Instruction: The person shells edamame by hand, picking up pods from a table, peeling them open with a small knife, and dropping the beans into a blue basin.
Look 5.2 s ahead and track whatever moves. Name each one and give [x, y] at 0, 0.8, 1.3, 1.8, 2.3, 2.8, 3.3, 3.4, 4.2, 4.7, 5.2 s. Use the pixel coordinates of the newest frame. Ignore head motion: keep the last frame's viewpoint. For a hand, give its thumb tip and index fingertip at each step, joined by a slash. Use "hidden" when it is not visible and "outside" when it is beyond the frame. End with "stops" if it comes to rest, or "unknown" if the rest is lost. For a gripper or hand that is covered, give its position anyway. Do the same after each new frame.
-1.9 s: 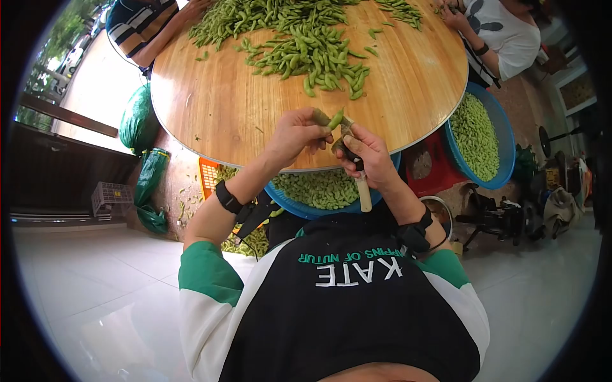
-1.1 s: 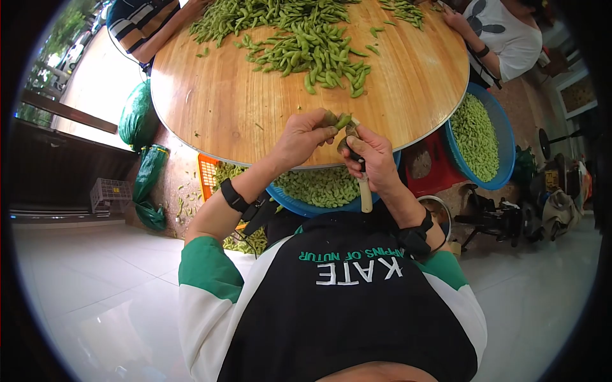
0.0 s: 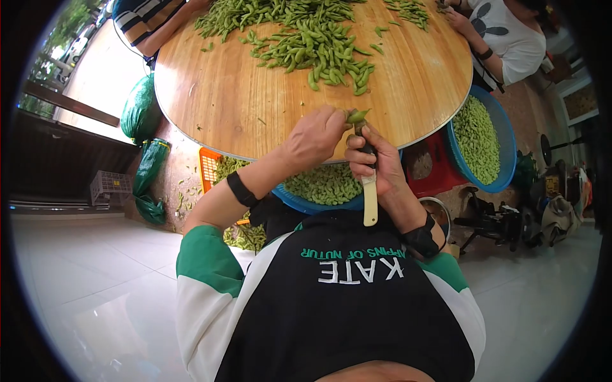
small knife with cream handle: [368, 180] [366, 169] [364, 142] [361, 163] [368, 169] [364, 179] [369, 182] [371, 184] [365, 183] [364, 179] [367, 183]
green edamame pod: [356, 117] [350, 124] [344, 146] hidden hidden hidden hidden hidden hidden hidden hidden
green edamame pod: [313, 81] [313, 81] [313, 81] [313, 81] [342, 104] [351, 120] [355, 126] [356, 128] [345, 131] stops
left hand: [342, 130]/[346, 120] [340, 125]/[333, 129] [329, 159]/[329, 153] [293, 109]/[303, 99] [337, 110]/[337, 108] [341, 125]/[342, 128] [342, 130]/[347, 129] [341, 129]/[347, 129] [335, 134]/[339, 137] [332, 129]/[335, 132] [341, 133]/[337, 127]
right hand: [367, 129]/[359, 124] [349, 134]/[355, 125] [354, 143]/[357, 133] [346, 167]/[351, 158] [363, 131]/[351, 122] [362, 137]/[346, 128] [367, 139]/[352, 129] [370, 139]/[354, 132] [362, 142]/[345, 126] [355, 140]/[344, 124] [361, 136]/[347, 126]

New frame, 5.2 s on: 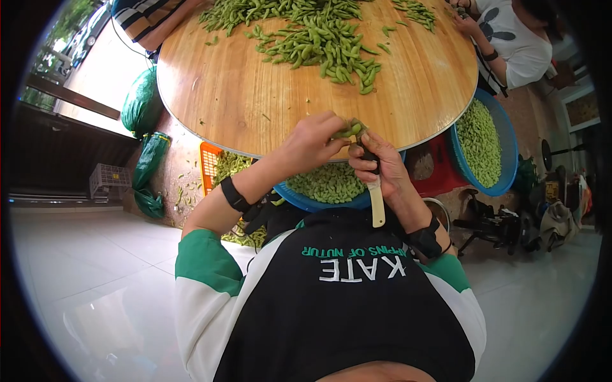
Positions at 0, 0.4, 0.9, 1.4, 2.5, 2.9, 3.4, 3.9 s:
small knife with cream handle: [373, 183] [367, 178] [374, 175] [363, 166] [362, 179] [364, 184] [367, 183] [366, 148]
green edamame pod: [352, 130] [354, 133] [347, 148] hidden hidden hidden hidden hidden
green edamame pod: hidden hidden hidden [293, 67] [340, 126] [338, 133] [346, 125] [348, 137]
left hand: [348, 132]/[344, 126] [344, 134]/[346, 137] [333, 156]/[336, 151] [292, 78]/[289, 70] [335, 136]/[333, 137] [331, 140]/[332, 138] [336, 134]/[335, 130] [338, 147]/[336, 148]
right hand: [368, 136]/[354, 125] [358, 141]/[351, 132] [363, 144]/[364, 135] [349, 170]/[349, 159] [354, 139]/[339, 132] [352, 146]/[336, 139] [360, 135]/[348, 129] [353, 141]/[356, 129]

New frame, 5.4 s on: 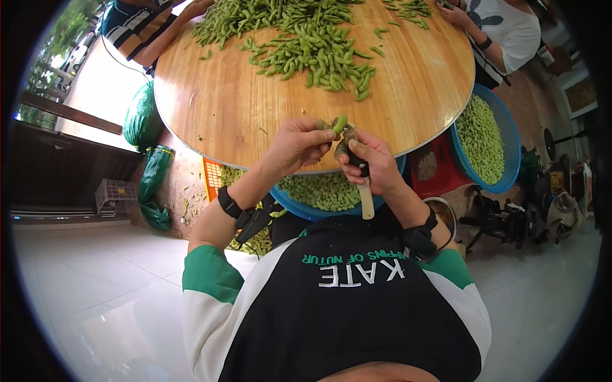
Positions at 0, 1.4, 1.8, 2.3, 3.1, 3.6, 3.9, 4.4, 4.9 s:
small knife with cream handle: [363, 181] [367, 185] [364, 153] [359, 157] [359, 179] [374, 169] [380, 184] [377, 186] [377, 188]
green edamame pod: [339, 124] [347, 134] [350, 147] [348, 150] hidden hidden hidden hidden hidden
green edamame pod: hidden hidden hidden hidden hidden hidden [329, 99] [335, 97] [363, 130]
small bunch of edamame pods: hidden hidden hidden hidden hidden hidden hidden [301, 82] [299, 95]
left hand: [328, 133]/[332, 136] [337, 137]/[341, 149] [343, 158]/[337, 159] [341, 163]/[345, 159] [280, 162]/[272, 161] [367, 80]/[364, 73] [318, 104]/[319, 97] [327, 97]/[329, 90] [352, 134]/[352, 140]
right hand: [355, 141]/[339, 135] [356, 147]/[346, 140] [354, 153]/[357, 135] [355, 158]/[357, 143] [347, 182]/[344, 175] [357, 172]/[358, 163] [363, 163]/[358, 158] [369, 151]/[359, 143] [373, 146]/[359, 135]

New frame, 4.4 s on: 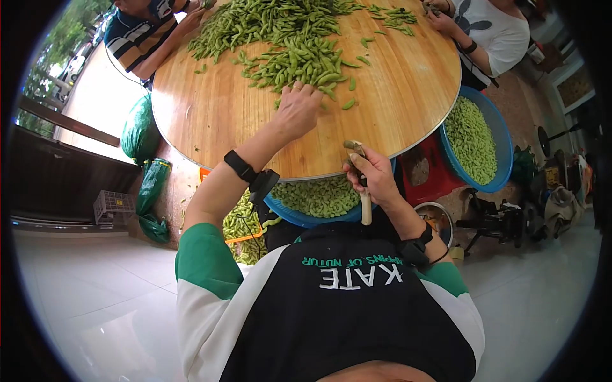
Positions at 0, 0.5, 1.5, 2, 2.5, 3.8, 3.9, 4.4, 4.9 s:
small knife with cream handle: [364, 189] [363, 190] [358, 195] [357, 187] [345, 171] [349, 196] [350, 196] [357, 194] [360, 195]
green edamame pod: [322, 106] [348, 135] [338, 141] [340, 139] [330, 171] hidden hidden hidden hidden
green edamame pod: hidden [292, 121] [292, 121] [292, 121] [292, 121] [330, 141] [330, 142] [339, 143] [340, 138]
left hand: [315, 107]/[316, 100] [337, 140]/[338, 146] [332, 150]/[328, 143] [330, 143]/[331, 151] [323, 182]/[321, 181] [320, 152]/[319, 151] [321, 152]/[320, 151] [327, 148]/[327, 153] [332, 149]/[331, 142]
right hand: [355, 156]/[346, 148] [358, 149]/[344, 140] [350, 149]/[340, 143] [346, 153]/[339, 146] [338, 168]/[336, 157] [339, 159]/[326, 151] [339, 159]/[328, 150] [350, 153]/[335, 145] [353, 153]/[343, 149]

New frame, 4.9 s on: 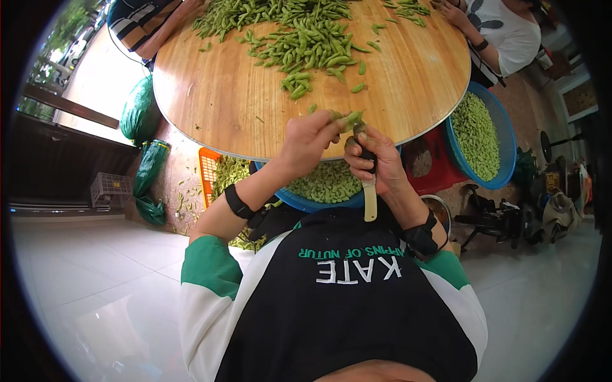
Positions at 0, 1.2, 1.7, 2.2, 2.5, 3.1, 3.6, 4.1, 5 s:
small knife with cream handle: [368, 179] [377, 156] [355, 170] [373, 170] [361, 179] [359, 183] [358, 160] [361, 159] [361, 172]
green edamame pod: [350, 118] [350, 160] hidden hidden hidden hidden hidden hidden hidden
green edamame pod: [312, 109] [312, 109] [312, 109] [329, 119] [342, 128] [334, 136] [339, 145] [338, 156] hidden
left hand: [342, 129]/[341, 122] [333, 166]/[341, 159] [278, 157]/[277, 153] [320, 122]/[318, 120] [338, 137]/[335, 132] [329, 143]/[331, 142] [333, 139]/[334, 144] [330, 152]/[329, 156] [294, 188]/[292, 185]
right hand: [364, 135]/[353, 130] [364, 155]/[367, 148] [342, 177]/[342, 167] [352, 147]/[351, 146] [352, 147]/[338, 141] [344, 151]/[336, 151] [345, 156]/[339, 141] [345, 162]/[340, 151] [350, 176]/[345, 168]

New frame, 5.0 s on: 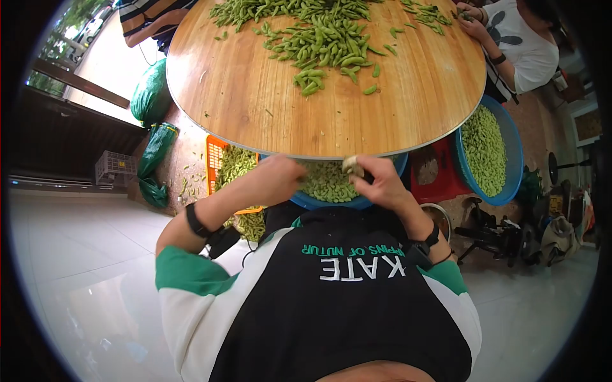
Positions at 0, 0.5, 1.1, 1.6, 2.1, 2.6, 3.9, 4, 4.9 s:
small knife with cream handle: [365, 176] [376, 185] [358, 179] [358, 185] [364, 182] [367, 179] [362, 155] [360, 155] [377, 152]
green edamame pod: hidden [312, 83] [333, 126] [335, 132] [338, 135] [346, 128] [346, 146] [345, 150] hidden
left hand: [297, 184]/[295, 181] [308, 90]/[307, 85] [329, 127]/[330, 124] [328, 139]/[330, 139] [333, 145]/[334, 143] [337, 137]/[339, 136] [339, 150]/[340, 155] [337, 155]/[338, 155] [293, 118]/[318, 125]
right hand: [354, 178]/[350, 170] [357, 164]/[349, 157] [345, 141]/[333, 137] [341, 153]/[331, 148] [352, 147]/[338, 140] [359, 138]/[349, 133] [356, 149]/[354, 136] [354, 149]/[352, 138] [362, 133]/[360, 129]

